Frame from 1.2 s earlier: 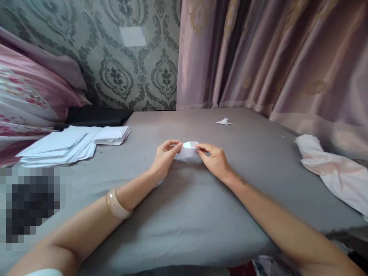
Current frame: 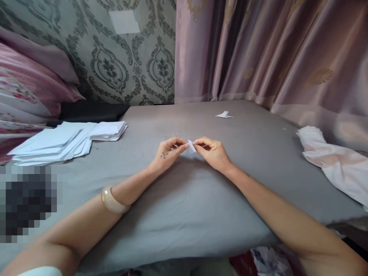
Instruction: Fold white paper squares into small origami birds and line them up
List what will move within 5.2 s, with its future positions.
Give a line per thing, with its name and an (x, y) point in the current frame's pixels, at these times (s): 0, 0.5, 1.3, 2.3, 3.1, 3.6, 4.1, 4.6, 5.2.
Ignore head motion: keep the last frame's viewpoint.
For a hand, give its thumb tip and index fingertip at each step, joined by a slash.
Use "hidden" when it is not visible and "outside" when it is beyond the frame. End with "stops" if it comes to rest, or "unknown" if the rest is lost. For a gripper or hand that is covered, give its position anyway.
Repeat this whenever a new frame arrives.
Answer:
left hand: (189, 145)/(188, 146) (190, 147)/(187, 149) (188, 145)/(186, 140) (190, 148)/(185, 147) (193, 150)/(191, 153) (183, 146)/(183, 150) (183, 150)/(184, 149) (183, 150)/(183, 151) (181, 155)/(184, 157)
right hand: (193, 146)/(192, 147) (193, 151)/(190, 150) (192, 150)/(196, 146) (190, 147)/(191, 145) (194, 143)/(192, 146) (189, 146)/(189, 146) (190, 148)/(188, 146) (192, 150)/(190, 150) (192, 151)/(191, 155)

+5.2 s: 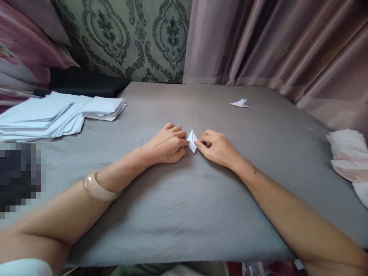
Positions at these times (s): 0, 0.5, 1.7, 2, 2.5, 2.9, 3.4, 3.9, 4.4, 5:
folded white origami paper: (193, 142) (193, 142) (193, 141) (192, 145) (192, 144) (192, 143) (192, 143) (193, 143) (192, 144) (196, 125)
left hand: (185, 147)/(188, 149) (191, 142)/(187, 141) (189, 140)/(189, 143) (182, 147)/(188, 145) (184, 145)/(188, 145) (187, 140)/(186, 144) (188, 140)/(188, 140) (189, 140)/(191, 143) (191, 142)/(188, 142) (194, 135)/(192, 134)
right hand: (198, 144)/(197, 148) (195, 143)/(198, 134) (202, 139)/(198, 143) (204, 146)/(196, 145) (199, 146)/(196, 146) (198, 140)/(197, 145) (197, 140)/(198, 142) (199, 140)/(197, 142) (197, 143)/(197, 140) (197, 134)/(199, 125)

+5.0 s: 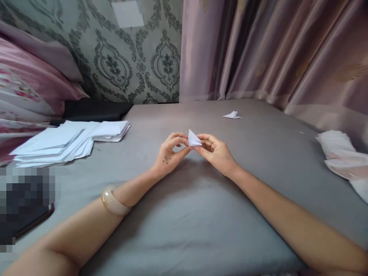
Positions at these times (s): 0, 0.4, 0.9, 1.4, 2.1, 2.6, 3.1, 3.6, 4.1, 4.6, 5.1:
folded white origami paper: (193, 140) (192, 141) (184, 141) (182, 139) (183, 140) (184, 140) (176, 139) (183, 138) stops
left hand: (192, 148)/(190, 147) (192, 146)/(191, 140) (184, 139)/(187, 143) (183, 139)/(186, 143) (183, 139)/(187, 141) (183, 139)/(187, 143) (177, 134)/(181, 139) (180, 136)/(180, 137) (181, 138)/(177, 135) (182, 138)/(182, 141) (182, 138)/(179, 141)
right hand: (195, 147)/(196, 139) (192, 147)/(193, 145) (189, 142)/(192, 138) (193, 146)/(188, 138) (195, 147)/(191, 142) (194, 147)/(193, 144) (177, 136)/(180, 139) (186, 134)/(185, 136) (186, 133)/(185, 136) (185, 137)/(184, 138) (183, 140)/(182, 136)

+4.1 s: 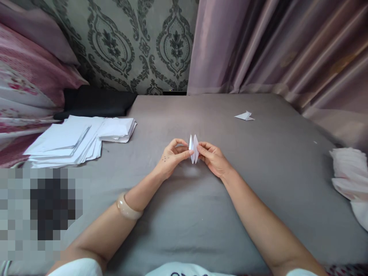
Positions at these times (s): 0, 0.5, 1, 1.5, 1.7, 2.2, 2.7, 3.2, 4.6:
folded white origami paper: (194, 150) (193, 152) (192, 151) (191, 151) (191, 152) (192, 154) stops
left hand: (193, 152)/(187, 146) (193, 151)/(193, 152) (194, 151)/(189, 152) (193, 150)/(189, 146) (193, 151)/(191, 150) (196, 153)/(193, 153) (198, 154)/(193, 155) (195, 154)/(192, 157) (185, 155)/(189, 153)
right hand: (198, 147)/(196, 147) (196, 151)/(195, 149) (195, 155)/(193, 148) (192, 153)/(195, 144) (193, 153)/(194, 144) (195, 150)/(194, 149) (197, 147)/(195, 148) (199, 145)/(192, 146) (195, 155)/(193, 155)

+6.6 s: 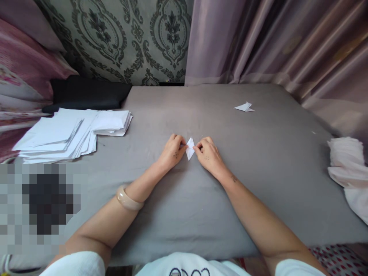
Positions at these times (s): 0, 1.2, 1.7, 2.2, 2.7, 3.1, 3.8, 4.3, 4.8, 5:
folded white origami paper: (190, 149) (191, 147) (191, 146) (190, 148) (190, 149) (188, 154) (188, 154) (190, 143) (193, 141) (195, 141)
left hand: (185, 146)/(185, 146) (190, 152)/(190, 150) (191, 155)/(188, 153) (190, 156)/(190, 150) (188, 148)/(189, 149) (185, 150)/(190, 146) (192, 150)/(189, 150) (189, 143)/(185, 135) (190, 143)/(186, 142) (190, 143)/(187, 141)
right hand: (195, 147)/(196, 149) (203, 152)/(194, 151) (202, 151)/(194, 151) (199, 149)/(193, 141) (195, 145)/(194, 144) (196, 149)/(193, 150) (199, 142)/(197, 141) (193, 143)/(193, 144) (192, 145)/(192, 140) (192, 144)/(192, 144)

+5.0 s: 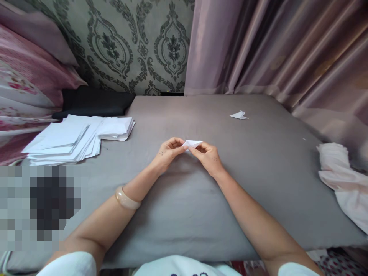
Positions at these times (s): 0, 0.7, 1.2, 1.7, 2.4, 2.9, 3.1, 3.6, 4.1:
folded white origami paper: (192, 145) (189, 150) (189, 150) (189, 150) (190, 149) (190, 144) (188, 143) (186, 148) (185, 146)
left hand: (188, 147)/(185, 145) (186, 156)/(187, 155) (185, 151)/(185, 153) (185, 152)/(185, 153) (189, 154)/(187, 155) (189, 148)/(189, 148) (189, 147)/(188, 149) (182, 152)/(187, 149) (179, 153)/(182, 142)
right hand: (189, 148)/(190, 148) (192, 156)/(190, 156) (193, 152)/(194, 156) (193, 153)/(195, 156) (192, 154)/(191, 149) (190, 147)/(189, 149) (190, 147)/(190, 152) (195, 150)/(191, 148) (190, 152)/(189, 148)

